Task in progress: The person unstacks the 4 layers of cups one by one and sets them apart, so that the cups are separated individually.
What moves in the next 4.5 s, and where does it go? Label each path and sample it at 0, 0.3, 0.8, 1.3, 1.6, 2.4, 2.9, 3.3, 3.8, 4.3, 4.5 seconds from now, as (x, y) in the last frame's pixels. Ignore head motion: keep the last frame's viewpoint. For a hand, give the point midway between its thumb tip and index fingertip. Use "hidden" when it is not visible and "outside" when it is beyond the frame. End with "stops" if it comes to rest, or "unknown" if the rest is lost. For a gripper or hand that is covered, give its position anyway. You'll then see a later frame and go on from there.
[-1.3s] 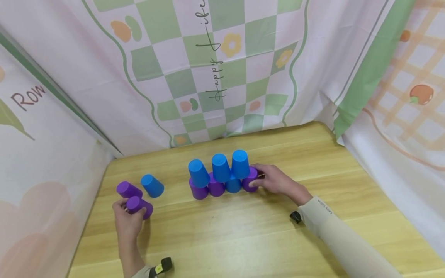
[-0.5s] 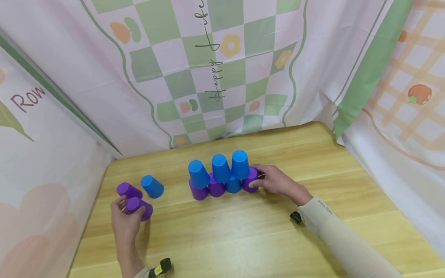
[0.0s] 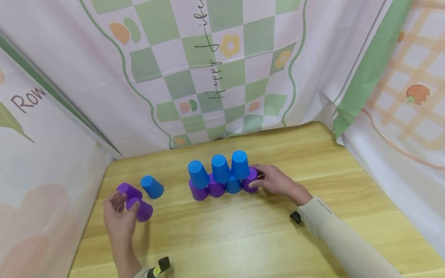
left hand: (138, 199) (137, 195) (148, 184) (165, 179) (176, 175) (204, 167) (207, 168) stops

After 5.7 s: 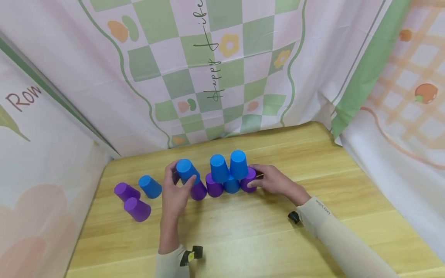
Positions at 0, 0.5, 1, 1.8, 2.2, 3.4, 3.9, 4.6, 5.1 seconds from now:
blue plastic cup: (188, 171) (180, 173) (172, 175) (164, 181) (163, 184) (159, 193) stops
left hand: (197, 169) (190, 169) (181, 171) (172, 176) (171, 179) (168, 188) stops

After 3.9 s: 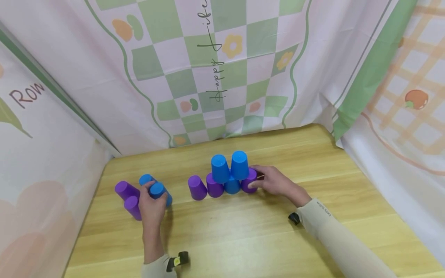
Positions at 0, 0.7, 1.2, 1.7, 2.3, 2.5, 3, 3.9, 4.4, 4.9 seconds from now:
left hand: (169, 189) (168, 191) (169, 190) (168, 188) (168, 186) (168, 186) (167, 185) (167, 178) (175, 171) (191, 163)

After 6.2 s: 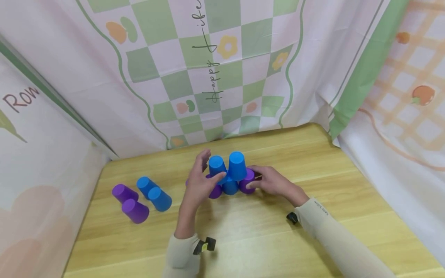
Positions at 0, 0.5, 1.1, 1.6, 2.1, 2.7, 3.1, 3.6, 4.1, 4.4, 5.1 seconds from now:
blue plastic cup: (218, 168) (218, 169) (217, 169) (214, 169) (212, 170) (202, 174) (194, 178) (181, 180) (170, 185) (165, 192) (156, 207)
left hand: (226, 161) (227, 162) (227, 162) (225, 162) (222, 164) (211, 168) (203, 171) (190, 173) (177, 178) (173, 184) (166, 201)

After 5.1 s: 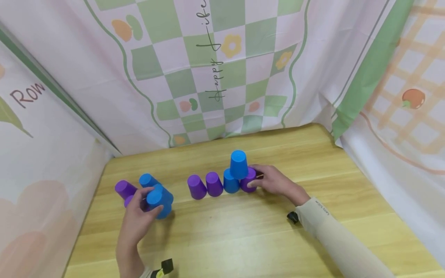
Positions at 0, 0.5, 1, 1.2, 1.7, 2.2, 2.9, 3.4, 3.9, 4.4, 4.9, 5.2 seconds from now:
blue plastic cup: (159, 204) (154, 215) (152, 219) stops
left hand: (168, 198) (163, 210) (160, 214) (158, 215) (158, 217) (157, 217) (158, 211) (157, 204) (159, 190) (180, 179) (208, 169) (222, 164)

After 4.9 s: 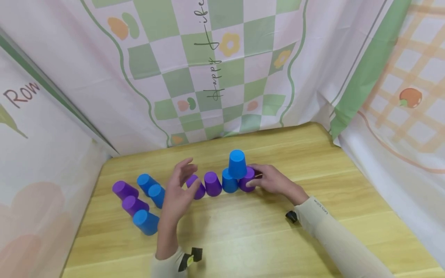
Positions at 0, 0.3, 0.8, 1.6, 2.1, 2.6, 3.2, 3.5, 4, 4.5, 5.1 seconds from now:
blue plastic cup: (237, 164) (237, 164) (237, 164) (237, 164) (237, 163) (237, 163) (230, 168) (223, 172) (216, 177) (207, 179) (187, 180)
left hand: (207, 169) (221, 164) (236, 155) (249, 154) (249, 157) (249, 157) (241, 162) (234, 166) (227, 170) (216, 173) (194, 174)

